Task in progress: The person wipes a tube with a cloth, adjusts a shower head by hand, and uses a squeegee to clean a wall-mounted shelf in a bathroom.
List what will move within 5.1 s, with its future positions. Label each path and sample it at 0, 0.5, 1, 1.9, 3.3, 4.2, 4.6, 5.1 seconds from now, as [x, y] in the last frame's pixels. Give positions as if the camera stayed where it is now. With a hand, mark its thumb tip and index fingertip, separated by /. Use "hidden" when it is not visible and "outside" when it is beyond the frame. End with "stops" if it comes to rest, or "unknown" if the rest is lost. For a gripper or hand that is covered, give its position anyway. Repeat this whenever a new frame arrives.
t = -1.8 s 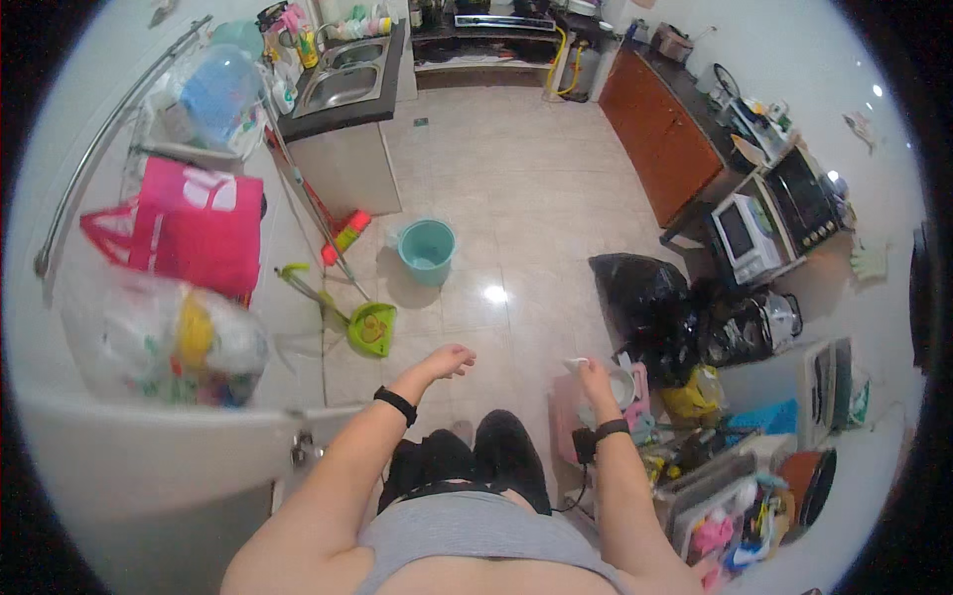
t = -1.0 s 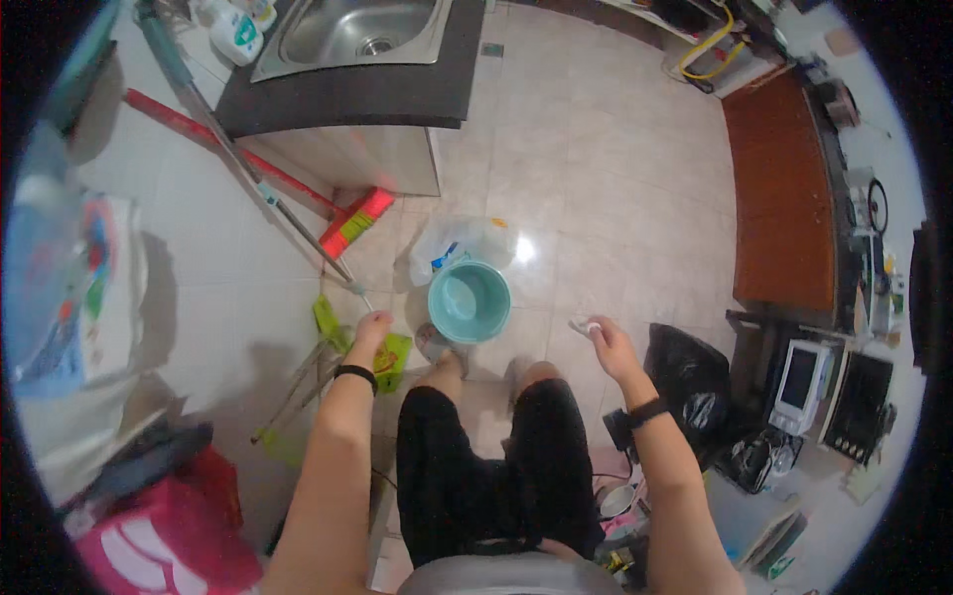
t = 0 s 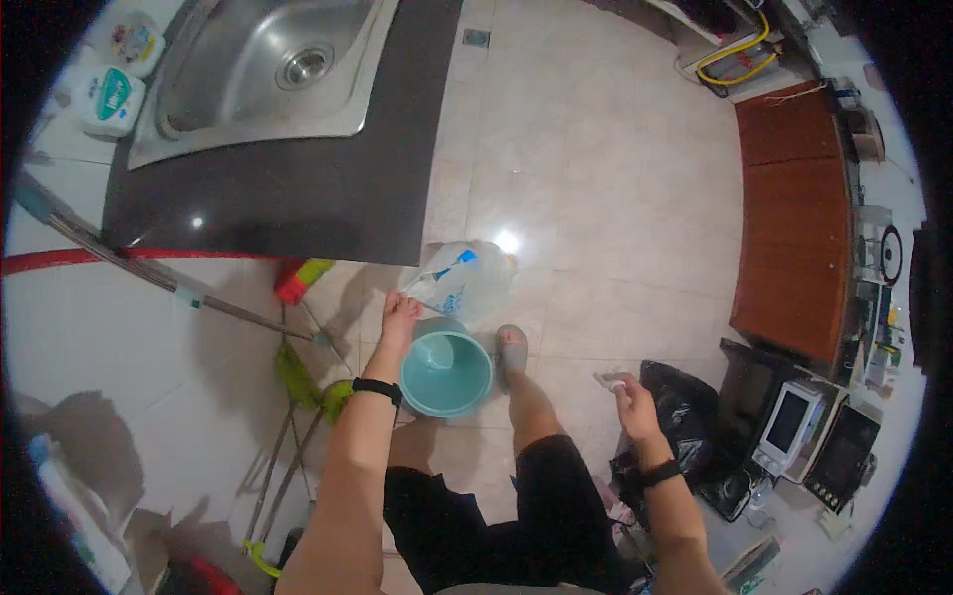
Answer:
translucent white plastic bag with blue print: [462, 280] [412, 312] [378, 552] outside outside [372, 531] [359, 485] [393, 490]
small crumpled white scrap: [610, 381] [533, 353] outside hidden hidden hidden hidden hidden
left hand: [406, 297]/[405, 295] [415, 434]/[416, 405] outside outside outside outside outside outside
right hand: [618, 386]/[613, 379] [554, 356]/[536, 344] outside outside [537, 41]/[513, 46] unknown

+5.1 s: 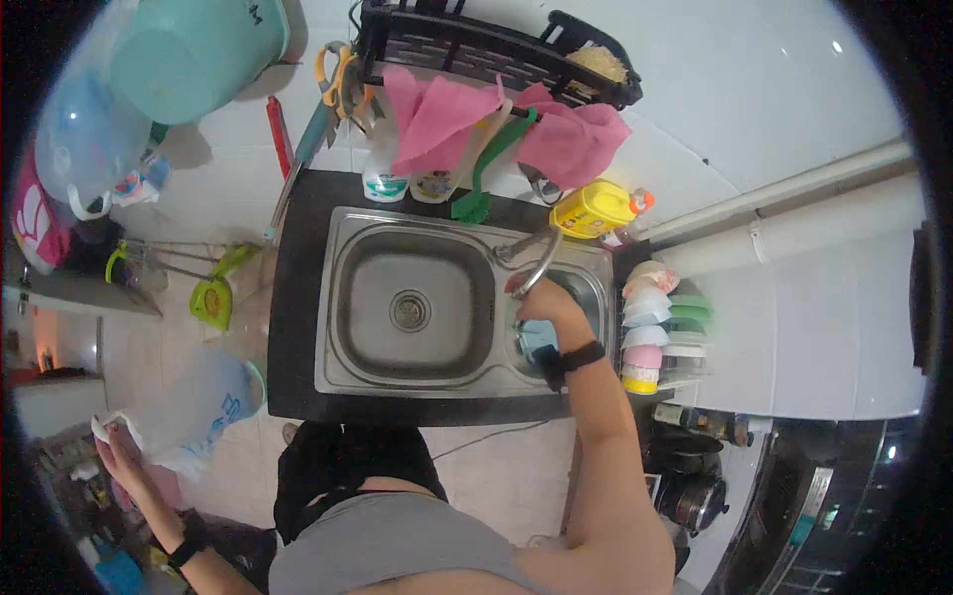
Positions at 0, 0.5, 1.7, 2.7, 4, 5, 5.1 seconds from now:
translucent white plastic bag with blue print: [197, 406] [206, 430] [213, 431] [208, 442] [214, 445] [198, 448] [192, 455]
left hand: [108, 432]/[102, 422] [105, 470]/[98, 458] [122, 479]/[116, 470] [128, 489]/[120, 480] [139, 488]/[135, 481] [137, 493]/[114, 474] [139, 501]/[115, 482]
right hand: [515, 317]/[511, 294] [480, 266]/[492, 270] [493, 283]/[490, 296] [480, 303]/[489, 309] [503, 277]/[493, 289] [524, 293]/[518, 263] [520, 305]/[518, 275]

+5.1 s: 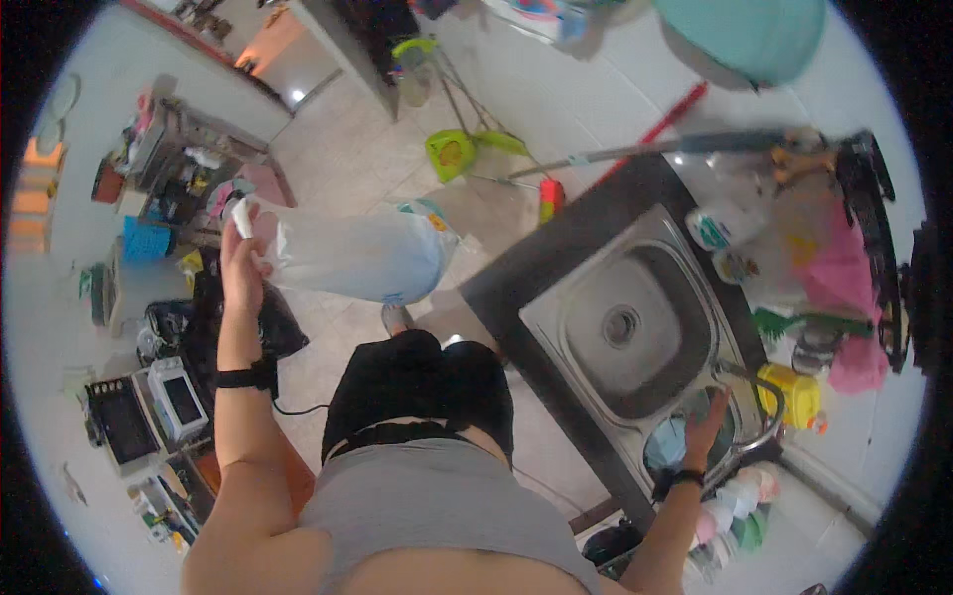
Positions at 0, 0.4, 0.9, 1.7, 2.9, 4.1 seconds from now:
translucent white plastic bag with blue print: [354, 256] [304, 247] [233, 229] [212, 79] outside [204, 5]
left hand: [255, 239]/[246, 203] [221, 231]/[225, 208] [205, 202]/[209, 188] [193, 79]/[200, 79] [187, 10]/[198, 6] outside
right hand: [693, 406]/[714, 384] [596, 328]/[607, 316] [365, 143]/[376, 153] [258, 67]/[263, 63] outside [231, 6]/[235, 6]

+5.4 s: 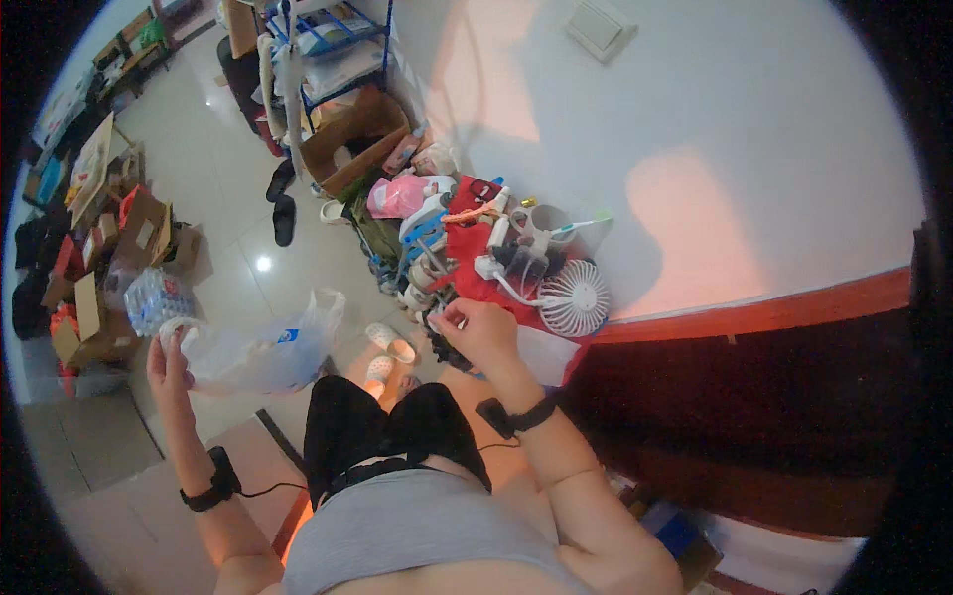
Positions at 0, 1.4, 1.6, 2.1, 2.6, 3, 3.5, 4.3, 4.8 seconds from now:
translucent white plastic bag with blue print: [265, 354] [289, 148] [302, 161] [307, 162] [283, 145] [277, 136] [307, 195] [313, 172] [303, 198]
small white tube: [497, 234] [497, 234] [497, 234] [510, 216] [424, 170] [290, 195] [318, 183] [323, 172] [340, 201]
thin white wiping cloth: [548, 357] [548, 357] [548, 357] [548, 357] [548, 357] [548, 357] [548, 357] [527, 365] [401, 209]
left hand: [175, 342]/[175, 328] [237, 120]/[270, 116] [257, 143]/[279, 137] [263, 143]/[278, 139] [271, 126]/[285, 134] [277, 152]/[265, 180] [296, 143]/[296, 176] [295, 131]/[305, 165] [304, 163]/[316, 188]
right hand: [443, 317]/[451, 316] [367, 233]/[376, 225] [488, 216]/[498, 213] [505, 208]/[511, 213] [408, 139]/[417, 149] [296, 163]/[310, 158] [555, 379]/[559, 388] [568, 368]/[567, 382] [433, 281]/[443, 272]

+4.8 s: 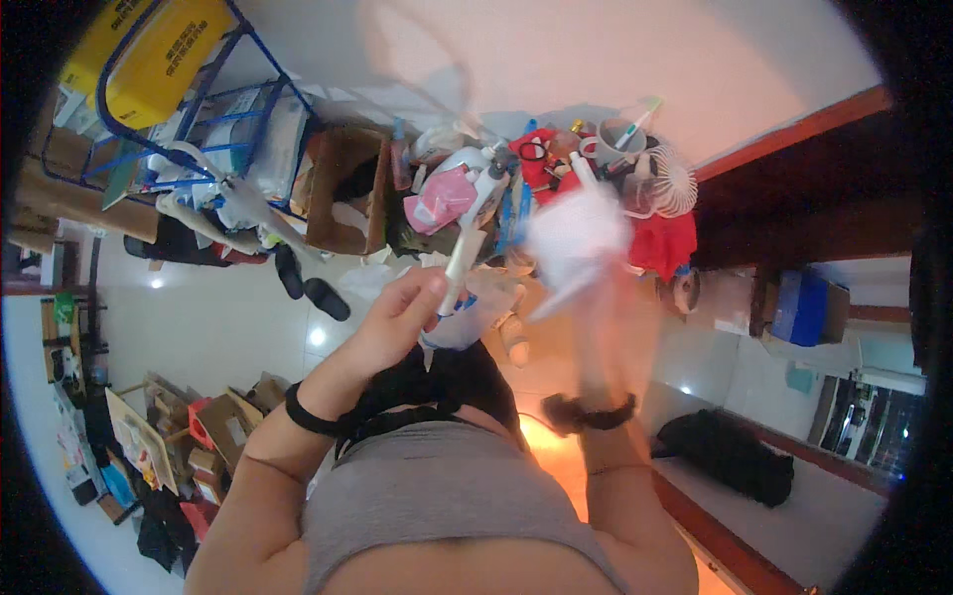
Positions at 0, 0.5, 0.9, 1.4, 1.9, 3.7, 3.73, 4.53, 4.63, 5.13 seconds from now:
translucent white plastic bag with blue print: [469, 309] [377, 300] [398, 306] [352, 301] [322, 300] [320, 296] [312, 297] [263, 302] [267, 303] [275, 326]
small white tube: [460, 268] [448, 253] hidden hidden hidden [347, 325] [335, 324] [354, 278] [363, 276] [354, 285]
thin white wiping cloth: [573, 245] [440, 265] [437, 299] [386, 281] [385, 305] [304, 366] [294, 363] [302, 334] [304, 344] [300, 316]
left hand: [438, 281]/[462, 287] [452, 288]/[453, 272] [414, 281]/[425, 292] [403, 283]/[409, 259] [386, 286]/[387, 278] [311, 315]/[323, 327] [303, 316]/[315, 327] [334, 302]/[336, 303] [349, 304]/[344, 301] [347, 275]/[352, 260]
right hand: [615, 271]/[606, 255] [458, 292]/[455, 259] [470, 251]/[461, 249] [416, 277]/[406, 254] [431, 255]/[418, 265] [387, 317]/[393, 317] [393, 316]/[398, 317] [367, 305]/[362, 275] [376, 296]/[373, 275] [410, 265]/[401, 260]

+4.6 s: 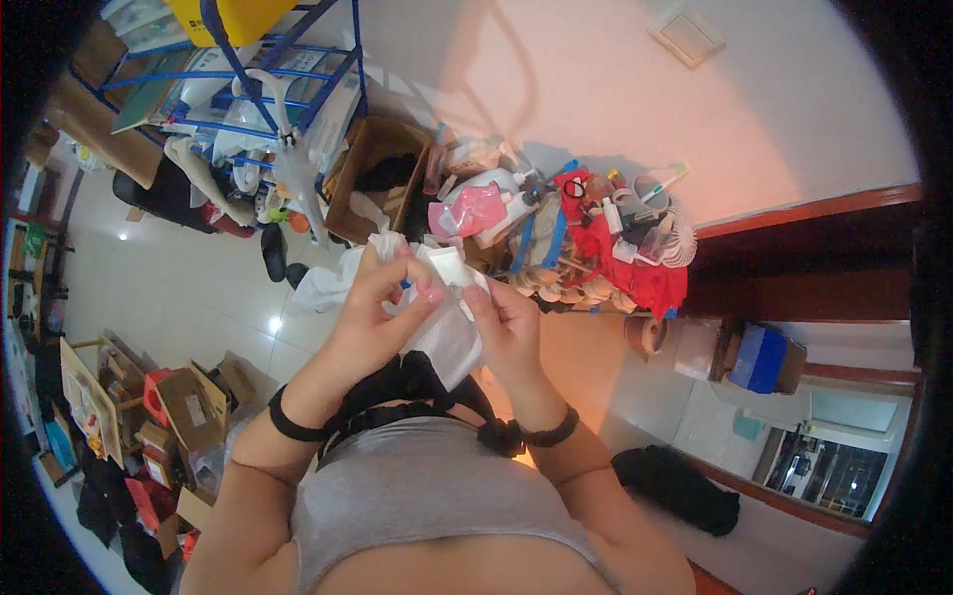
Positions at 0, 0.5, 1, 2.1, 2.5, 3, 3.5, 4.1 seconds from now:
translucent white plastic bag with blue print: [335, 283] [342, 309] [338, 285] [429, 301] [425, 308] [426, 301] [429, 298] [334, 308]
small white tube: [451, 274] [444, 281] [448, 264] [381, 287] [395, 291] [396, 291] [401, 288] [415, 292]
thin white wiping cloth: [447, 333] [468, 305] [447, 316] [523, 294] [515, 302] [506, 305] [495, 309] [459, 292]
left hand: [435, 298]/[426, 295] [441, 270]/[443, 256] [444, 279]/[435, 265] [332, 240]/[433, 271] [356, 246]/[454, 259] [360, 251]/[455, 254] [369, 246]/[465, 246] [386, 248]/[474, 236]
right hand: [465, 295]/[457, 274] [501, 271]/[484, 265] [462, 294]/[454, 283] [560, 305]/[547, 264] [541, 313]/[547, 263] [528, 322]/[537, 275] [524, 317]/[523, 277] [473, 288]/[458, 250]

